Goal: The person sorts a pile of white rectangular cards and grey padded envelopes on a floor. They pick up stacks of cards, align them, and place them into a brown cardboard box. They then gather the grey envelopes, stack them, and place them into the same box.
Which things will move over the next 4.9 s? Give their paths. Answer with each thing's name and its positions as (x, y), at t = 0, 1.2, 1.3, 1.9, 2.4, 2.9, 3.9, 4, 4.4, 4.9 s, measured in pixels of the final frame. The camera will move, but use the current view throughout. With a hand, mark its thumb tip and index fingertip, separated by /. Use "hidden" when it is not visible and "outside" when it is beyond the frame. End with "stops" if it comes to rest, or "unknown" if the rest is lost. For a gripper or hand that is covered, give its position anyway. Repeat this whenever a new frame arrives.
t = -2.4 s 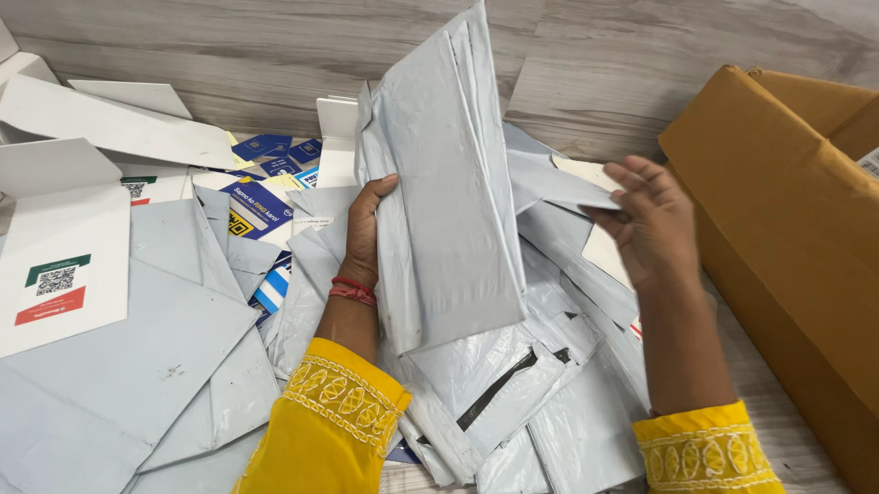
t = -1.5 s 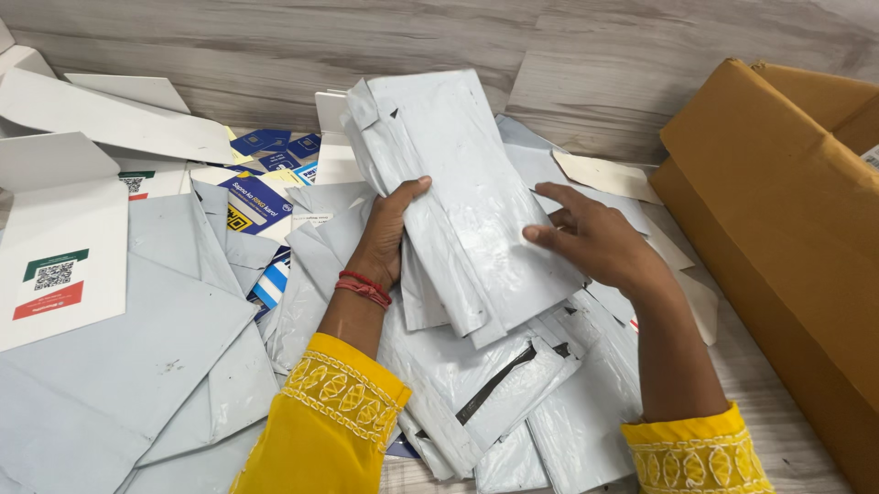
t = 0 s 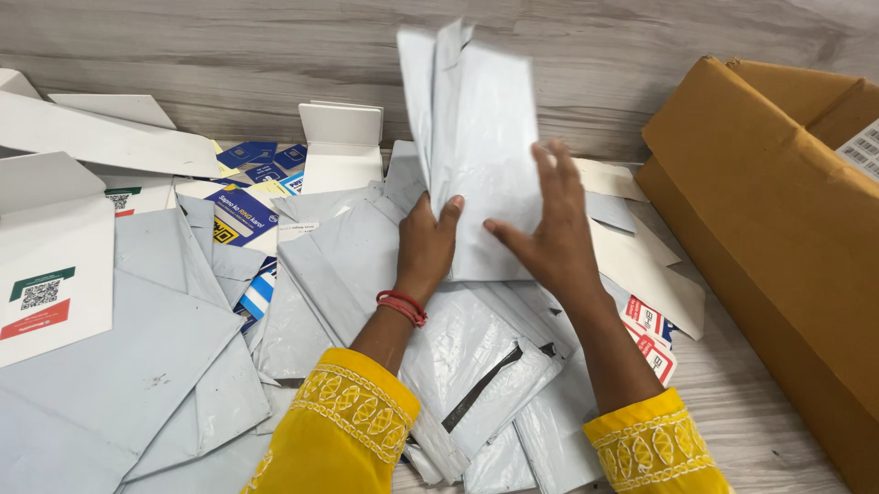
stack of grey envelopes: (474, 158) outside outside hidden hidden hidden hidden hidden hidden hidden
left hand: (458, 194)/(447, 200) (821, 243)/(821, 180) (861, 274)/outside outside (586, 245)/(573, 204) (433, 230)/(427, 221) (445, 227)/(427, 244) (448, 231)/(429, 245) (454, 244)/(429, 257) (438, 216)/(419, 243)
right hand: (481, 228)/(534, 143) outside outside (821, 155)/(835, 159) (587, 177)/(592, 171) (433, 265)/(441, 259) (426, 283)/(457, 280) (432, 281)/(460, 283) (436, 280)/(458, 282) (430, 286)/(450, 288)

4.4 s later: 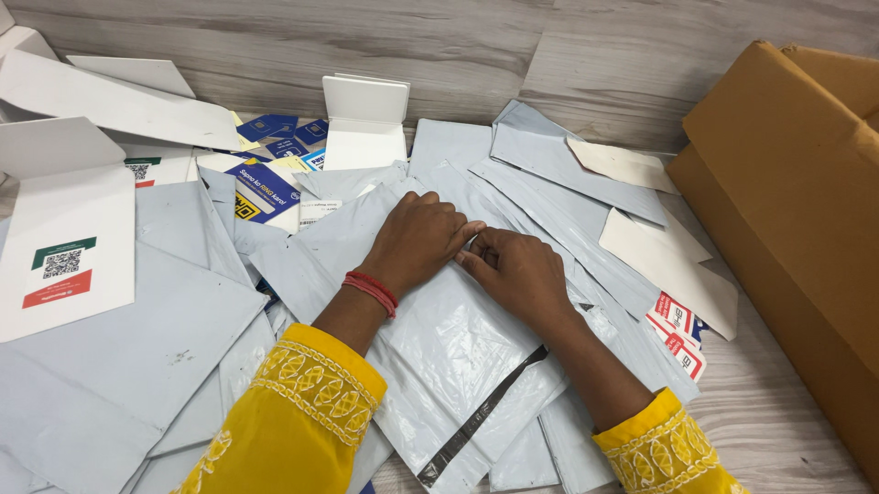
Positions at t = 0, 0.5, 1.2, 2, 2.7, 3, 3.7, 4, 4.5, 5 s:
stack of grey envelopes with black strips: hidden hidden (476, 274) (402, 158) (408, 165) (407, 166) (407, 167) (420, 170) (447, 189) (460, 209)
grey envelope with black strip: hidden hidden hidden (474, 337) (438, 370) (437, 371) (524, 307) (542, 287) (680, 160) hidden
left hand: (478, 227)/(452, 240) (464, 197)/(442, 224) (429, 165)/(423, 170) (372, 157)/(389, 153) (369, 159)/(388, 155) (369, 159)/(388, 155) (365, 162)/(382, 157) (388, 158)/(407, 157) (426, 178)/(439, 187) (425, 195)/(434, 192)
right hand: (459, 263)/(480, 267) (453, 269)/(472, 272) (525, 222)/(533, 220) (519, 220)/(510, 222) (469, 270)/(479, 269) (467, 277)/(481, 276) (543, 230)/(561, 239) (547, 218)/(547, 233) (697, 171)/(677, 167) (522, 211)/(515, 195)

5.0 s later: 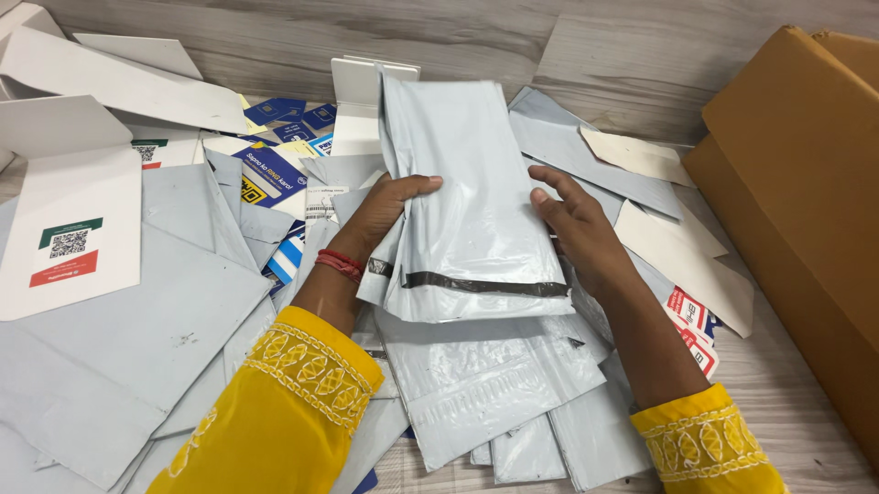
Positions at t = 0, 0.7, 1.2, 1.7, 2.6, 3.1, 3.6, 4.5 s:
stack of grey envelopes with black strips: (467, 199) (405, 165) (403, 160) (468, 204) (477, 207) (410, 159) (423, 167) (487, 234)
grey padded envelope: (481, 377) (473, 352) (474, 345) (627, 187) hidden hidden hidden hidden
grey padded envelope: hidden hidden hidden (531, 386) (531, 386) (520, 343) (527, 343) hidden
left hand: (431, 183)/(440, 181) (355, 148)/(370, 145) (348, 148)/(363, 144) (440, 173)/(454, 174) (457, 208)/(459, 190) (379, 150)/(395, 151) (386, 152)/(404, 155) (442, 165)/(474, 186)
right hand: (531, 202)/(524, 184) (466, 278)/(486, 248) (525, 226)/(526, 221) (677, 127)/(655, 140) (533, 189)/(536, 160) (542, 241)/(551, 230) (544, 236)/(550, 241) (546, 184)/(495, 175)

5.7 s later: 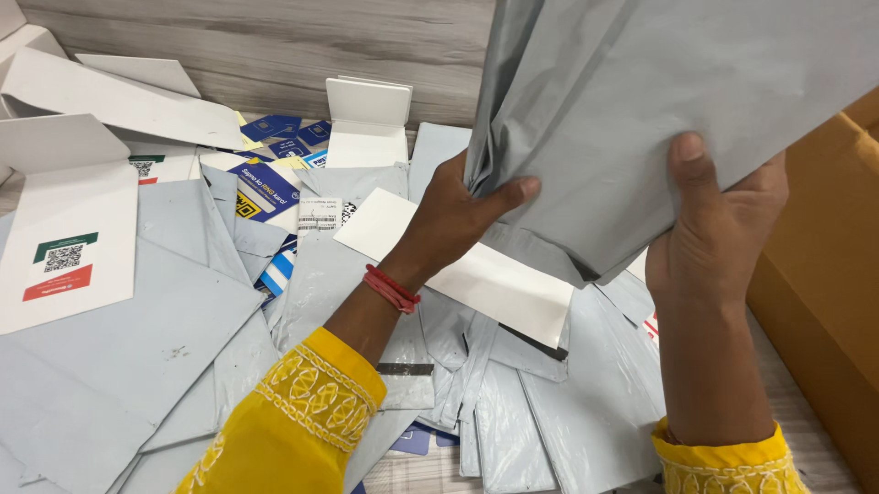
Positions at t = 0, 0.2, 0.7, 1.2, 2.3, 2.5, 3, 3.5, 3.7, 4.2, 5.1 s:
stack of grey envelopes with black strips: (639, 117) (642, 116) (593, 94) (497, 167) outside outside hidden hidden hidden hidden hidden
white rectangular card: (460, 272) (460, 272) (460, 272) (460, 272) (460, 272) (460, 272) (460, 272) (460, 272) (451, 262) (580, 199) hidden
left hand: (532, 188)/(521, 174) (541, 195)/(517, 153) (523, 204)/(491, 185) (471, 196)/(464, 197) outside outside (722, 274)/(703, 266) (556, 232)/(550, 221) (550, 235)/(546, 228) (593, 255)/(587, 205) outside
right hand: (691, 152)/(718, 104) (677, 145)/(678, 104) (548, 208)/(558, 179) (522, 208)/(539, 182) outside outside outside (561, 252)/(564, 234) (539, 278)/(553, 253) (640, 214)/(647, 203) outside

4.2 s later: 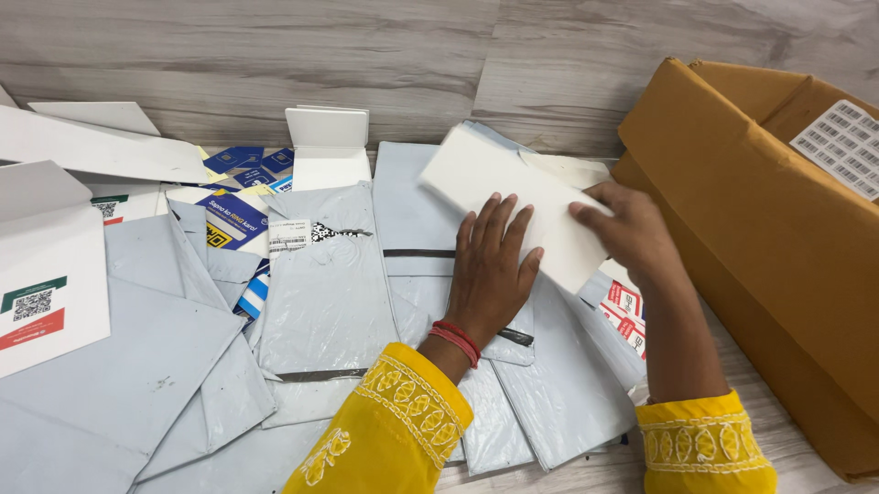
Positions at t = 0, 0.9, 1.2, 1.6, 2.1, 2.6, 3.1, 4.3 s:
bunch of grey padded envelopes: (524, 179) (524, 179) (524, 179) (524, 179) (524, 179) (526, 171) (524, 135) (517, 154)
left hand: (539, 252)/(528, 208) outside (835, 220)/(805, 187) (549, 208)/(541, 193) (524, 194)/(515, 183) (519, 188)/(508, 178) (525, 185)/(496, 173) (514, 179)/(519, 171)
right hand: (576, 212)/(583, 202) outside outside (589, 198)/(599, 183) (550, 224)/(554, 212) (560, 209)/(564, 195) (600, 151)/(603, 144) (546, 222)/(557, 196)

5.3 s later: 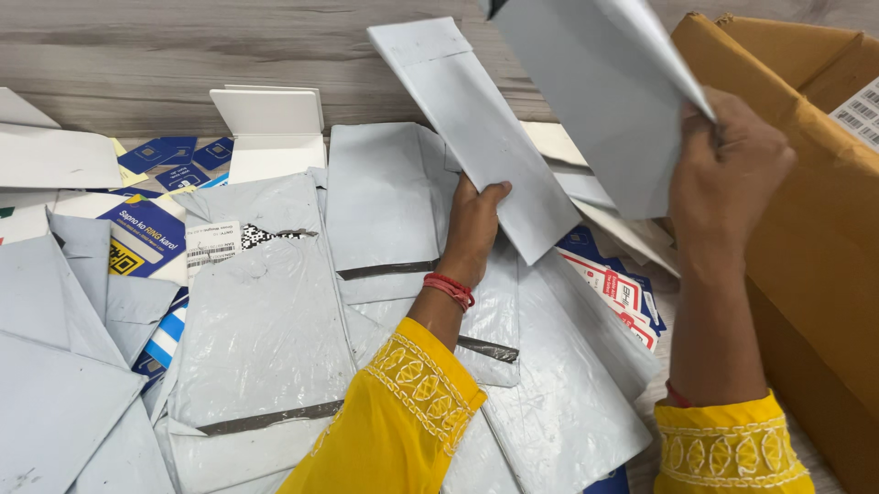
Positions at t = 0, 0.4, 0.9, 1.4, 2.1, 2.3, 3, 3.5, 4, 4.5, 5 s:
bunch of grey padded envelopes: (474, 137) (471, 169) (490, 168) (484, 143) (504, 166) (476, 155) (517, 165) (497, 150) (517, 214) (499, 225) (497, 223)
grey padded envelope: hidden hidden hidden hidden (634, 75) (745, 57) hidden hidden hidden hidden hidden
torn grey envelope with barcode label: (261, 322) (261, 322) (261, 322) (261, 322) (261, 322) (261, 322) (261, 322) (261, 322) (261, 322) (250, 313) (252, 305)
left hand: (506, 177)/(501, 154) (489, 174)/(495, 172) (470, 171)/(478, 167) (465, 181)/(475, 171) (495, 173)/(490, 162) (499, 193)/(496, 178) (465, 152)/(502, 155) (506, 187)/(521, 182) (510, 216)/(479, 209) (326, 284)/(299, 266) (301, 243)/(294, 244)
right hand: (687, 106)/(682, 89) (551, 173)/(541, 167) (592, 222)/(593, 207) (607, 209)/(610, 174) (707, 126)/(717, 119) (823, 78)/(847, 57) (591, 173)/(602, 189) (565, 170)/(567, 183) (549, 237)/(543, 238) (542, 248)/(539, 241) (541, 246)/(538, 243)

